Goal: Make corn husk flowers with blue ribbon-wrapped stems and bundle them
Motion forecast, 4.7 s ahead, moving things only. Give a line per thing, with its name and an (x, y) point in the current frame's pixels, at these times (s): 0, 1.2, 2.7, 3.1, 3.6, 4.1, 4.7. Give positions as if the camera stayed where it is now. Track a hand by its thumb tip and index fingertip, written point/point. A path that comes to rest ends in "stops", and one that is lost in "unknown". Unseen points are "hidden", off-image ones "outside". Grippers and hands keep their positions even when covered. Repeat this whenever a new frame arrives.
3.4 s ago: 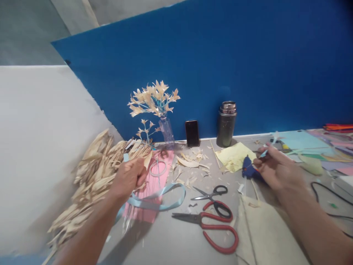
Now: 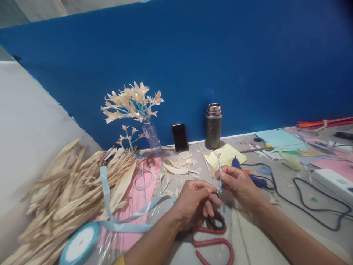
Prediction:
corn husk flower with blue-wrapped stem: (220, 177) (201, 165) (199, 162) (197, 160) (191, 164) (202, 156) (197, 161)
left hand: (216, 189)/(217, 193) (203, 181)/(206, 184) (202, 181)/(196, 168) (191, 169)/(189, 176) (196, 173)/(194, 174) (198, 176)/(195, 168) (185, 166)/(185, 176)
right hand: (218, 172)/(220, 181) (212, 179)/(214, 186) (199, 174)/(201, 179) (201, 173)/(202, 178) (198, 178)/(200, 184) (202, 170)/(203, 177) (201, 174)/(202, 178)

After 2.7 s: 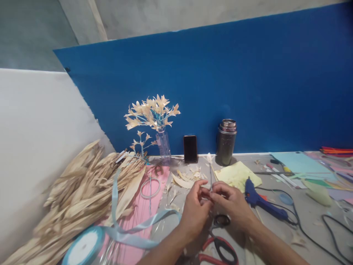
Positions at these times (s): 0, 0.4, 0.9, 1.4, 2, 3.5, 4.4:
corn husk flower with blue-wrapped stem: (211, 178) (209, 176) (203, 180) (215, 173) (209, 177) (189, 210) (170, 200)
left hand: (213, 200)/(207, 185) (203, 185)/(200, 193) (207, 191)/(205, 192) (210, 195)/(205, 184) (197, 181)/(195, 191) (192, 216)/(193, 217) (167, 201)/(165, 207)
right hand: (211, 193)/(213, 198) (213, 192)/(214, 197) (209, 196)/(211, 204) (214, 189)/(215, 196) (213, 192)/(213, 197) (196, 233)/(201, 243) (204, 209)/(210, 223)

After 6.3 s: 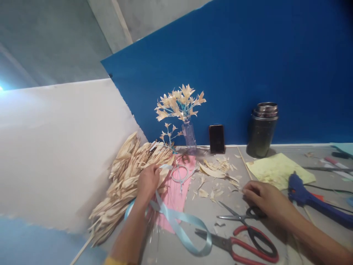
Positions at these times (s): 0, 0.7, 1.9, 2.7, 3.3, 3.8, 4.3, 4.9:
long light blue ribbon on a spool: (175, 219) (231, 212) (227, 219) (232, 215) (205, 219) (201, 219) (207, 187) (216, 182)
small black-handled scissors: (245, 219) (245, 219) (245, 219) (245, 219) (245, 219) (246, 219) (237, 183) (233, 188)
left hand: (164, 171)/(163, 174) (245, 202)/(239, 211) (227, 187)/(234, 198) (238, 203)/(231, 207) (221, 185)/(219, 186) (208, 176)/(207, 177) (216, 182)/(215, 185) (220, 185)/(217, 192)
right hand: (245, 191)/(245, 196) (239, 187)/(241, 202) (245, 194)/(239, 195) (244, 196)/(240, 199) (250, 194)/(256, 203) (262, 213)/(260, 216) (247, 191)/(242, 198) (255, 203)/(243, 217)

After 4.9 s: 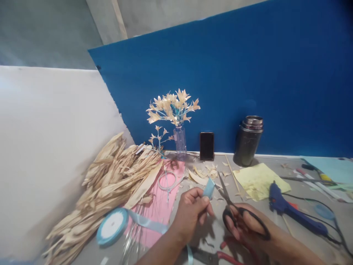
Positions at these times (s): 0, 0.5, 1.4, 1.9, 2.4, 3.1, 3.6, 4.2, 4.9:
long light blue ribbon on a spool: (207, 193) (212, 202) (209, 211) (218, 223) (226, 213) (225, 229) (224, 229) (219, 238) (224, 227)
small black-handled scissors: (231, 206) (336, 163) (225, 216) (238, 196) (250, 192) (232, 196) (232, 197) (238, 193) (243, 190)
short cut piece of blue ribbon: hidden hidden hidden (217, 201) (203, 193) stops
left hand: (210, 196)/(206, 203) (218, 205)/(210, 210) (219, 204)/(217, 211) (221, 206)/(222, 219) (221, 217)/(224, 221) (226, 215)/(224, 225) (226, 217)/(223, 215) (229, 218)/(223, 222) (233, 225)/(224, 229)
right hand: (245, 217)/(232, 231) (327, 173)/(294, 184) (223, 223)/(233, 230) (227, 208)/(231, 203) (236, 200)/(239, 196) (223, 205)/(228, 209) (222, 207)/(229, 205) (226, 202)/(233, 206) (233, 204)/(236, 199)

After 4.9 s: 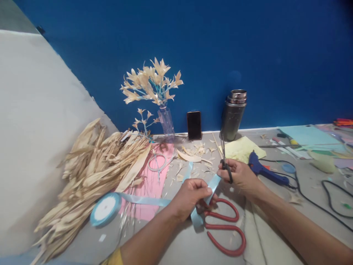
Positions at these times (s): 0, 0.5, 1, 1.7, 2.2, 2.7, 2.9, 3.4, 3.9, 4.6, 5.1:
long light blue ribbon on a spool: (208, 193) (207, 189) (183, 193) (183, 194) (183, 197) (186, 205) (186, 206) (180, 200) (180, 203) (184, 215) (179, 210)
small black-handled scissors: (224, 160) (228, 159) (212, 177) (211, 180) (211, 180) (211, 177) (212, 175) (210, 178) (210, 180) (214, 181) (213, 182)
left hand: (216, 190)/(208, 194) (207, 175)/(209, 181) (190, 165)/(190, 170) (195, 169)/(191, 178) (195, 169)/(189, 178) (202, 175)/(196, 183) (203, 176)/(197, 184) (190, 167)/(186, 177) (191, 168)/(186, 177) (201, 177)/(199, 186) (193, 169)/(193, 179)
right hand: (216, 173)/(219, 169) (217, 171)/(220, 168) (217, 184)/(214, 196) (219, 189)/(216, 202) (220, 184)/(217, 204) (212, 180)/(221, 199) (219, 177)/(214, 196) (219, 181)/(215, 202) (223, 188)/(214, 207) (226, 178)/(216, 202) (222, 184)/(223, 206)

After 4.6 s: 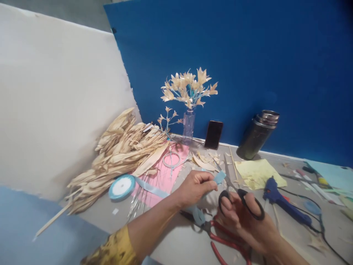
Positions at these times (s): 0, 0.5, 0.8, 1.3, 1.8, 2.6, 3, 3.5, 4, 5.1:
long light blue ribbon on a spool: (197, 213) (194, 207) (199, 213) (191, 204) (190, 203) (192, 204) (194, 208) (201, 201) (209, 212) (186, 204)
small black-handled scissors: (234, 191) (232, 192) (230, 190) (231, 191) (228, 190) (233, 195) (229, 197) (227, 188) (224, 198) (217, 201)
left hand: (220, 183)/(215, 191) (214, 174)/(210, 184) (222, 186)/(216, 198) (211, 171)/(207, 182) (209, 170)/(206, 181) (210, 177)/(206, 187) (216, 189)/(207, 199) (217, 176)/(213, 180) (230, 199)/(226, 200) (195, 174)/(186, 179)
right hand: (248, 192)/(232, 212) (242, 196)/(238, 218) (241, 194)/(238, 218) (250, 199)/(236, 221) (246, 207)/(218, 217) (257, 206)/(237, 221) (236, 204)/(240, 222) (219, 198)/(227, 203) (221, 207)/(224, 206) (236, 182)/(240, 196)

